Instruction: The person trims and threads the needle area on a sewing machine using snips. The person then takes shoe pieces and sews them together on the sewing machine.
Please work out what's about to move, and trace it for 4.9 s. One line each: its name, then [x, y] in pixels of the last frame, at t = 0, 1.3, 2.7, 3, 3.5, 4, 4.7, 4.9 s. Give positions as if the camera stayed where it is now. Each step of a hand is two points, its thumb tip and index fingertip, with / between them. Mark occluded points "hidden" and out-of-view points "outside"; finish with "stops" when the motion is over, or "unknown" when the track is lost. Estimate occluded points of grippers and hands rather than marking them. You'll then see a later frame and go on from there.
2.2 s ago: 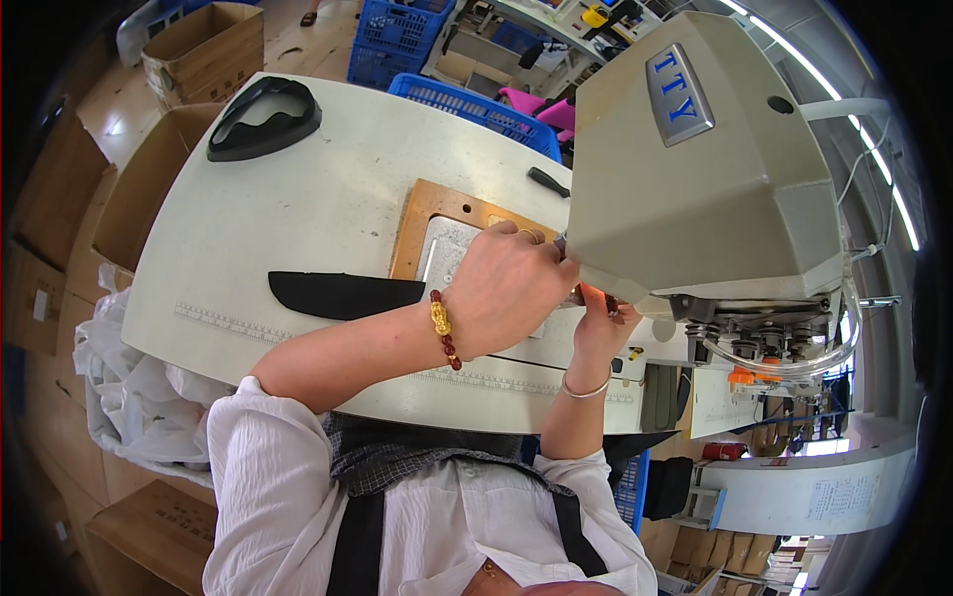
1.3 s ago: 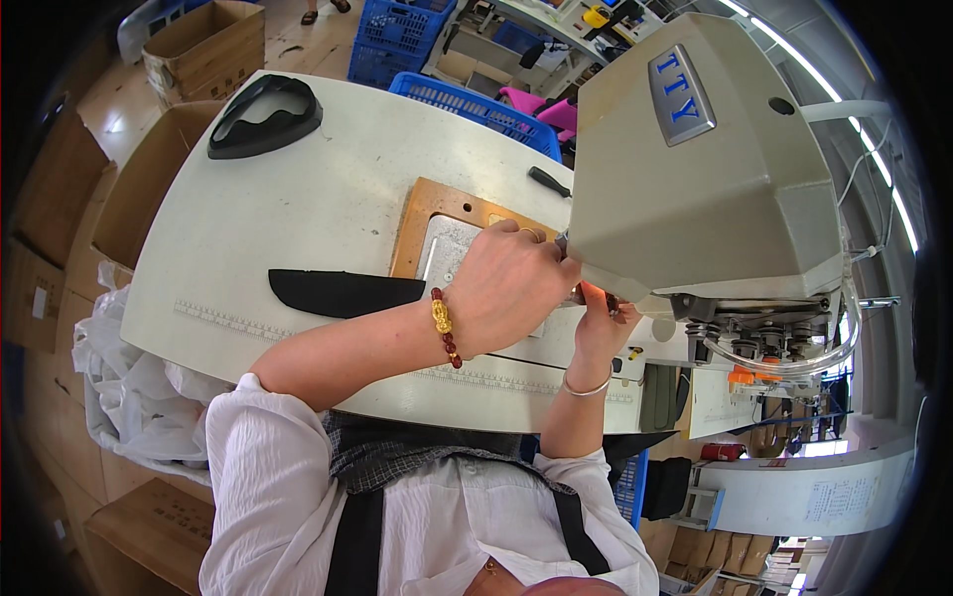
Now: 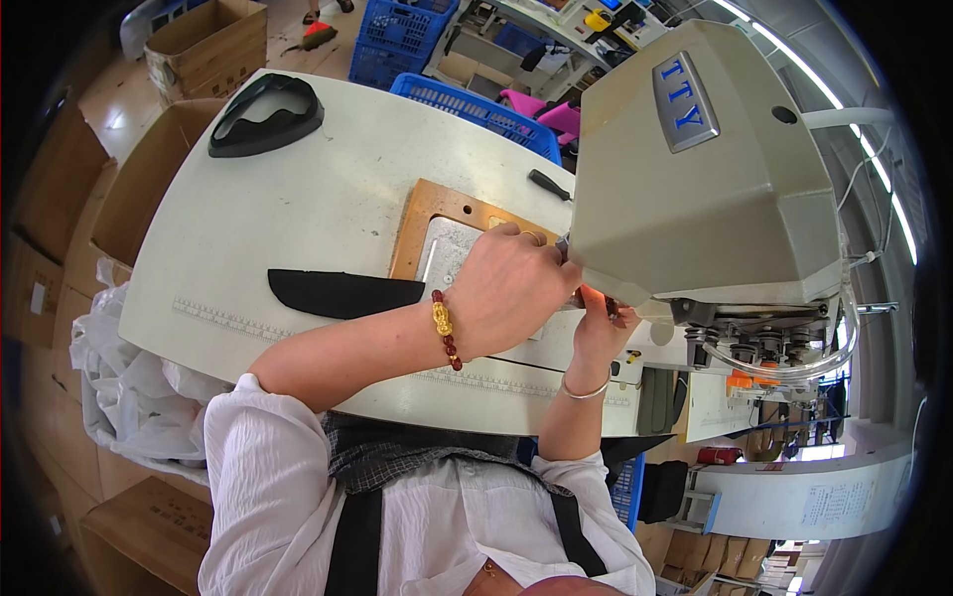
metal thread snips: [610, 305] [610, 308] [598, 353] [602, 383] [615, 381] stops
flat black curved shoe panel: [348, 294] [348, 294] [348, 294] [348, 294] [370, 299] [353, 273] [421, 277] [466, 278]
black shoe upper: hidden hidden hidden hidden hidden [577, 490] [620, 444] [543, 355]
left hand: [554, 288]/[547, 272] [551, 286]/[545, 269] [523, 268]/[527, 265] [526, 280]/[525, 276] [387, 307]/[392, 288] [343, 289]/[371, 252] [424, 276]/[448, 244] [460, 271]/[484, 241]
right hand: [576, 288]/[602, 267] [582, 286]/[600, 270] [573, 328]/[592, 312] [584, 377]/[595, 370] [611, 403]/[623, 394] [581, 501]/[598, 499] [659, 442]/[671, 430] [569, 376]/[570, 354]

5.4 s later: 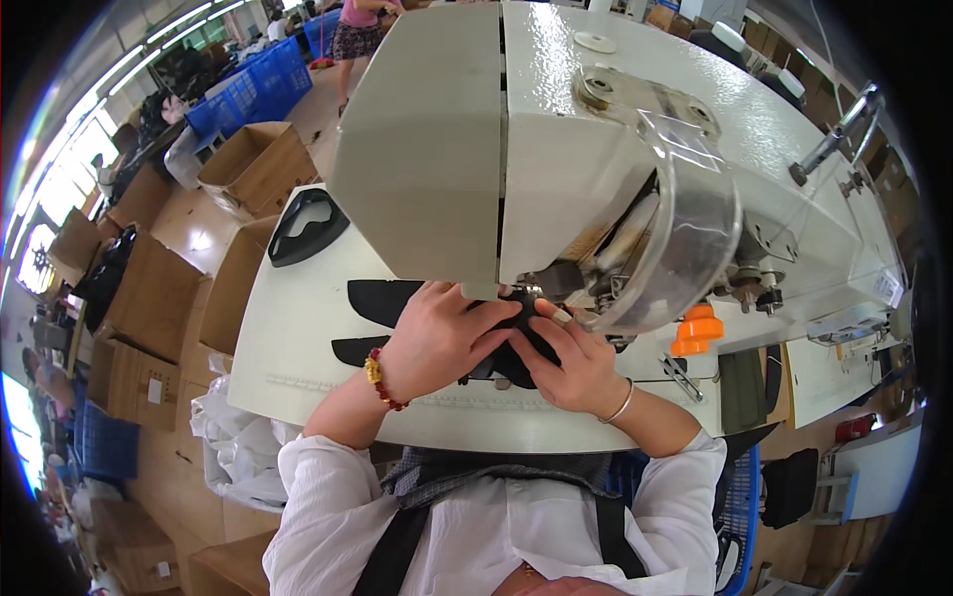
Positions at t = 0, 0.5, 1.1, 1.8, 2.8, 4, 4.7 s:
flat black curved shoe panel: [405, 302] [400, 310] [400, 312] [397, 317] [400, 320] [477, 322] [498, 319]
black shoe upper: [514, 346] [514, 353] [516, 353] [534, 345] [520, 355] [522, 353] [528, 358]
left hand: [501, 335]/[510, 312] [504, 340]/[510, 318] [504, 341]/[510, 317] [510, 329]/[510, 300] [510, 323]/[509, 300] [470, 356]/[494, 326] [498, 357]/[514, 311]
right hand: [538, 356]/[520, 335] [537, 362]/[534, 351] [539, 364]/[534, 351] [584, 348]/[601, 313] [549, 345]/[540, 332] [563, 340]/[542, 327] [524, 363]/[516, 354]

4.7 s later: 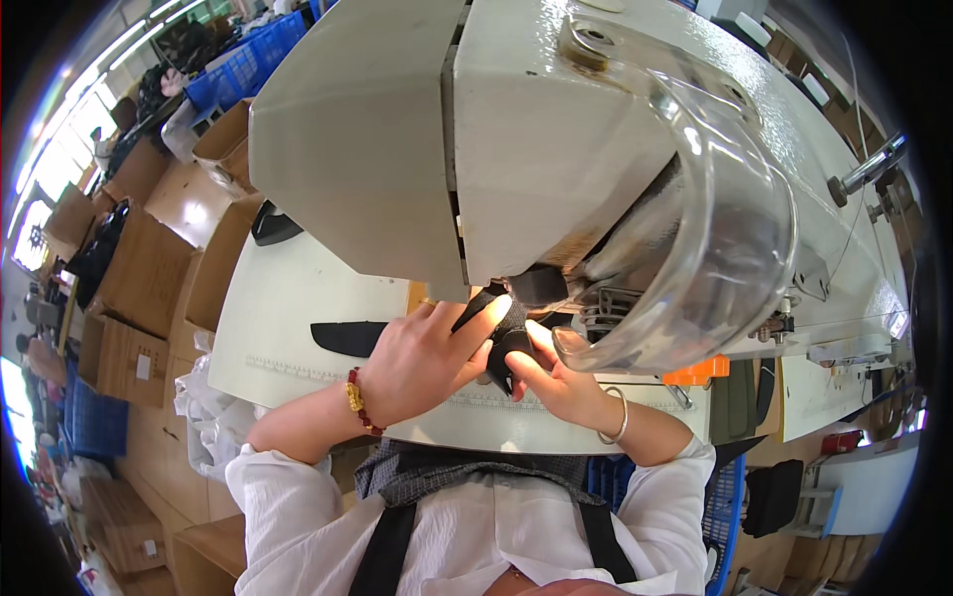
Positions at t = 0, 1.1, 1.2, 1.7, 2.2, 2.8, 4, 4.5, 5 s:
flat black curved shoe panel: [479, 313] [456, 368] [452, 383] [461, 384] [469, 384] [469, 366] [481, 339] [485, 328] [496, 327]
black shoe upper: [511, 355] [511, 364] [511, 369] [512, 364] [521, 347] [518, 340] [515, 329] [518, 348] [522, 367]
left hand: [478, 352]/[497, 306] [446, 352]/[486, 323] [457, 367]/[493, 348] [467, 363]/[491, 353] [470, 366]/[490, 354] [473, 331]/[496, 315] [464, 323]/[477, 315] [470, 314]/[481, 298] [464, 349]/[471, 342]
right hand: [507, 359]/[499, 349] [501, 356]/[502, 349] [501, 361]/[501, 353] [501, 366]/[514, 370] [498, 380]/[498, 387] [510, 366]/[519, 391] [520, 345]/[512, 331] [561, 322]/[553, 310] [522, 395]/[546, 375]

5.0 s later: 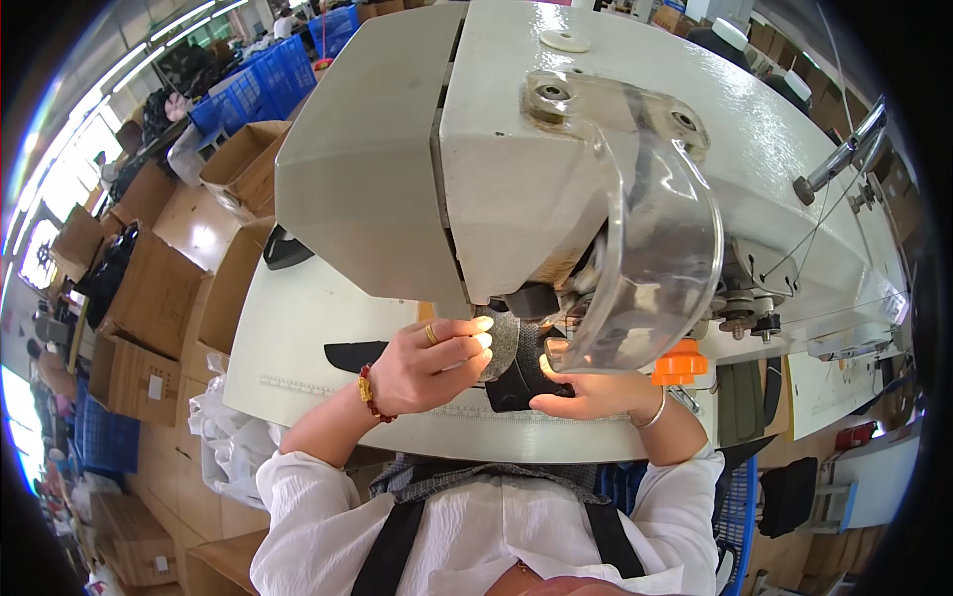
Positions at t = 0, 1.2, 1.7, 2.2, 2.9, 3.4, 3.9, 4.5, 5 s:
black shoe upper: [529, 380] [534, 367] [531, 358] [531, 356] [524, 344] hidden hidden hidden hidden
left hand: [473, 364]/[479, 357] [481, 321]/[487, 314] [482, 332]/[488, 321] [484, 324]/[481, 315] [487, 336]/[490, 319] [495, 317]/[491, 284] [504, 308]/[502, 271] [493, 310]/[489, 290] [498, 306]/[494, 280]
right hand: [530, 406]/[552, 386] [596, 306]/[576, 289] [592, 313]/[570, 294] [582, 324]/[578, 297] [524, 355]/[536, 336] [546, 354]/[540, 343] [565, 345]/[559, 334] [563, 349]/[553, 333] [569, 341]/[550, 323]

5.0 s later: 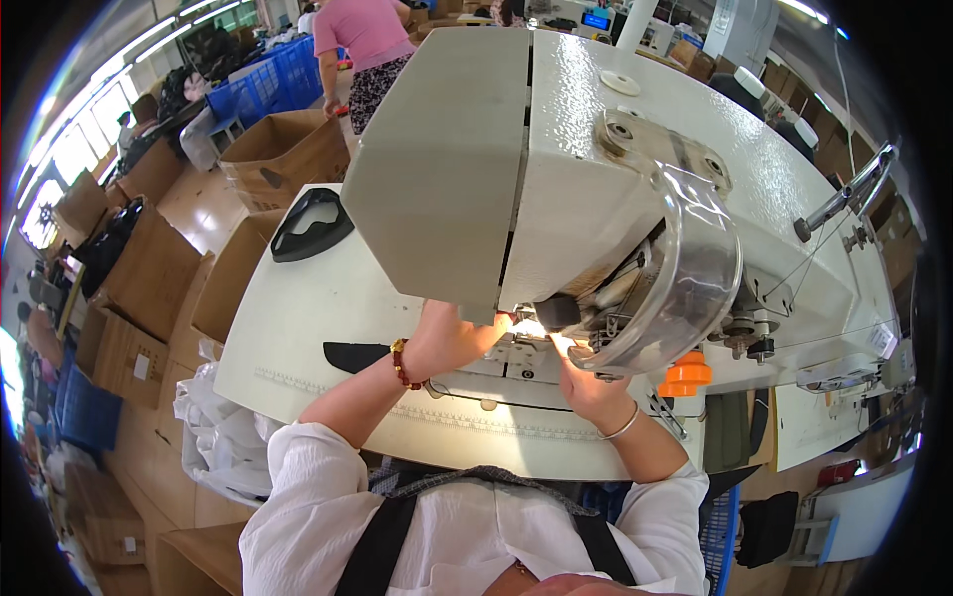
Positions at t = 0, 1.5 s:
left hand: [503, 320]/[502, 294] [284, 231]/[279, 211]
right hand: [568, 360]/[551, 341] [678, 556]/[685, 556]

